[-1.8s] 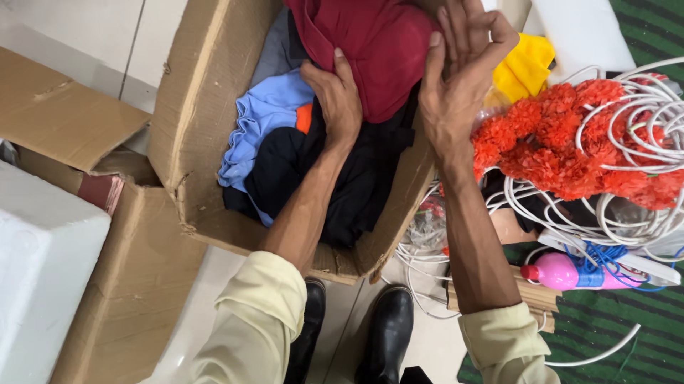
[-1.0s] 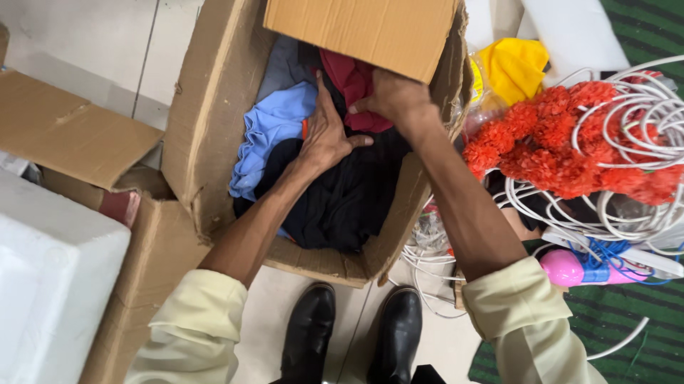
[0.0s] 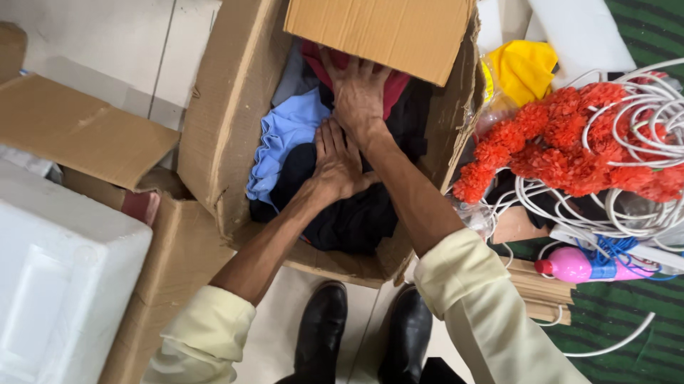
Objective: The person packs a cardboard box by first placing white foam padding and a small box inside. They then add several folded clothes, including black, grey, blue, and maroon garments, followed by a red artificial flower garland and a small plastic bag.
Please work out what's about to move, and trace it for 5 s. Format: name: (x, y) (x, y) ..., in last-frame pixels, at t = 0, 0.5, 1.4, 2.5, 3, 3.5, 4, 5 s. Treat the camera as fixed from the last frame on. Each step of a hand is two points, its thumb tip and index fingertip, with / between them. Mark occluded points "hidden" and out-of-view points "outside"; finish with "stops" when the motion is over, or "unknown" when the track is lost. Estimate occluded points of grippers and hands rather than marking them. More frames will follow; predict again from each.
maroon garment: (358, 69) (359, 71) (397, 94) stops
red artificial flower garland: (556, 144) (556, 144) (556, 144) (556, 144) (557, 162) (588, 177) (541, 192) (572, 165)
small coil of white cable: (639, 121) (639, 121) (639, 121) (667, 142) outside outside outside (554, 345)
left hand: (385, 175)/(343, 124) (381, 174)/(344, 114) (364, 183)/(352, 114) (457, 165)/(467, 117) (456, 157)/(460, 105) (498, 187)/(521, 127) (520, 188)/(542, 183) (637, 158)/(610, 165)
right hand: (339, 100)/(325, 46) (347, 122)/(352, 55) (375, 139)/(372, 110) (609, 175)/outside (625, 202)/(678, 187) outside (660, 239)/outside (603, 183)/(579, 171)

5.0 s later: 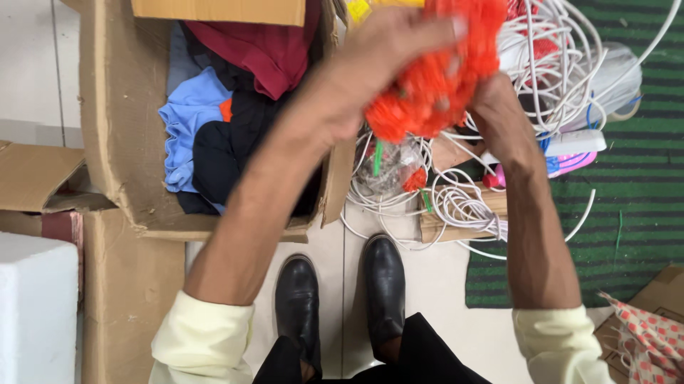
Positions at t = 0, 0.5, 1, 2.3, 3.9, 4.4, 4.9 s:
red artificial flower garland: (438, 75) (247, 59) (296, 58) (336, 75) (277, 63) (219, 74) (316, 69)
right hand: (458, 79)/(451, 80) (275, 145)/(274, 128) (313, 94)/(326, 69) (373, 59)/(367, 40) (387, 119)/(376, 67) (302, 98)/(299, 66) (321, 108)/(336, 39)

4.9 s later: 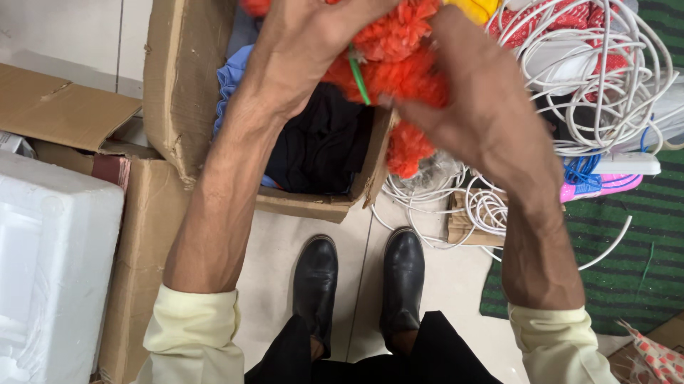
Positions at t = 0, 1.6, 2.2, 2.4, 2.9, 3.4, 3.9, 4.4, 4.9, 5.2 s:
red artificial flower garland: (390, 59) (418, 93) (357, 113) (353, 113) (356, 121) (408, 82) (360, 104) (252, 106) (267, 111) (290, 99)
left hand: outside/(385, 10) (396, 23)/(419, 10) outside/(368, 21) outside/(348, 18) unknown
right hand: (391, 101)/(426, 31) outside (505, 64)/(491, 66) (444, 147)/(423, 125) (475, 137)/(472, 122) outside (400, 136)/(387, 39) (281, 51)/(262, 16) (267, 53)/(270, 37) (286, 33)/outside

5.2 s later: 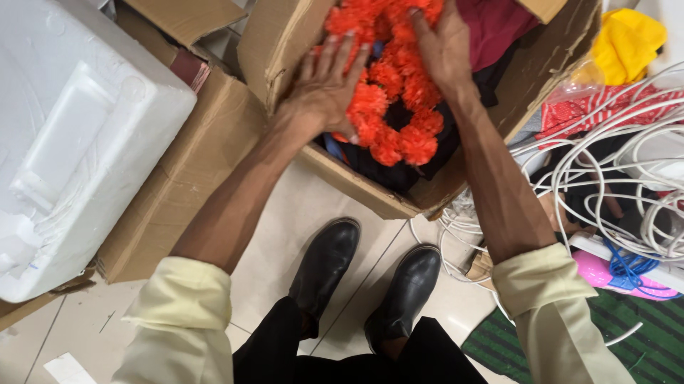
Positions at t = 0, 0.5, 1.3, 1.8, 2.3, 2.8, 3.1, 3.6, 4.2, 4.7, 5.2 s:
red artificial flower garland: (390, 85) (391, 84) (421, 69) stops
clear plastic bottle with yellow label: (579, 77) (579, 77) (579, 77) (579, 77) outside (516, 97) (514, 82) (521, 76) (539, 66) (564, 53) (564, 53)
small clear plastic bag of items: (621, 270) (621, 270) (621, 270) (621, 270) (621, 270) (621, 270) (621, 270) (621, 270) (509, 208) (599, 218) (565, 72)
left hand: (357, 148)/(363, 43) (355, 154)/(355, 46) (536, 128)/(533, 70) (553, 180)/(560, 137) (570, 130)/(557, 117) (509, 85)/(496, 61) (509, 71)/(503, 36) (508, 79)/(509, 38) (540, 76)/(518, 91) (580, 85)/(586, 96) (484, 5)/(549, 22)
right hand: (416, 15)/outside (398, 142)/(413, 41) (635, 162)/(630, 145) (590, 140)/(634, 112) outside (538, 143)/(585, 113) (528, 145)/(571, 120) (489, 149)/(541, 120) (486, 214)/(506, 198) (608, 225)/(595, 216) (524, 153)/(560, 105)

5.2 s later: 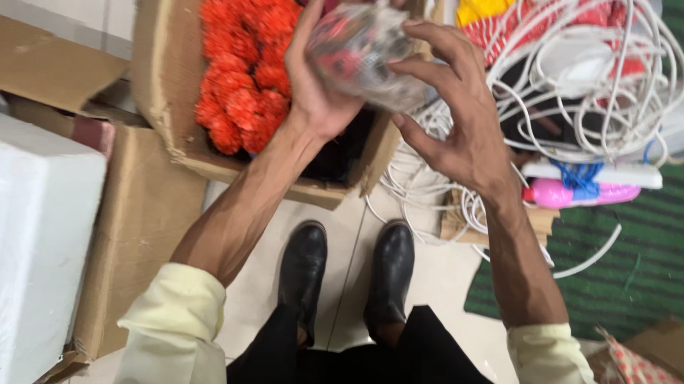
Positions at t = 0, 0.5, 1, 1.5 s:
small clear plastic bag of items: (366, 55) (351, 97) (376, 109) (382, 104)
left hand: (308, 3)/outside (329, 65)/(362, 49) unknown
right hand: (403, 122)/(403, 73) (378, 73)/(353, 59) (383, 83)/(366, 78) outside

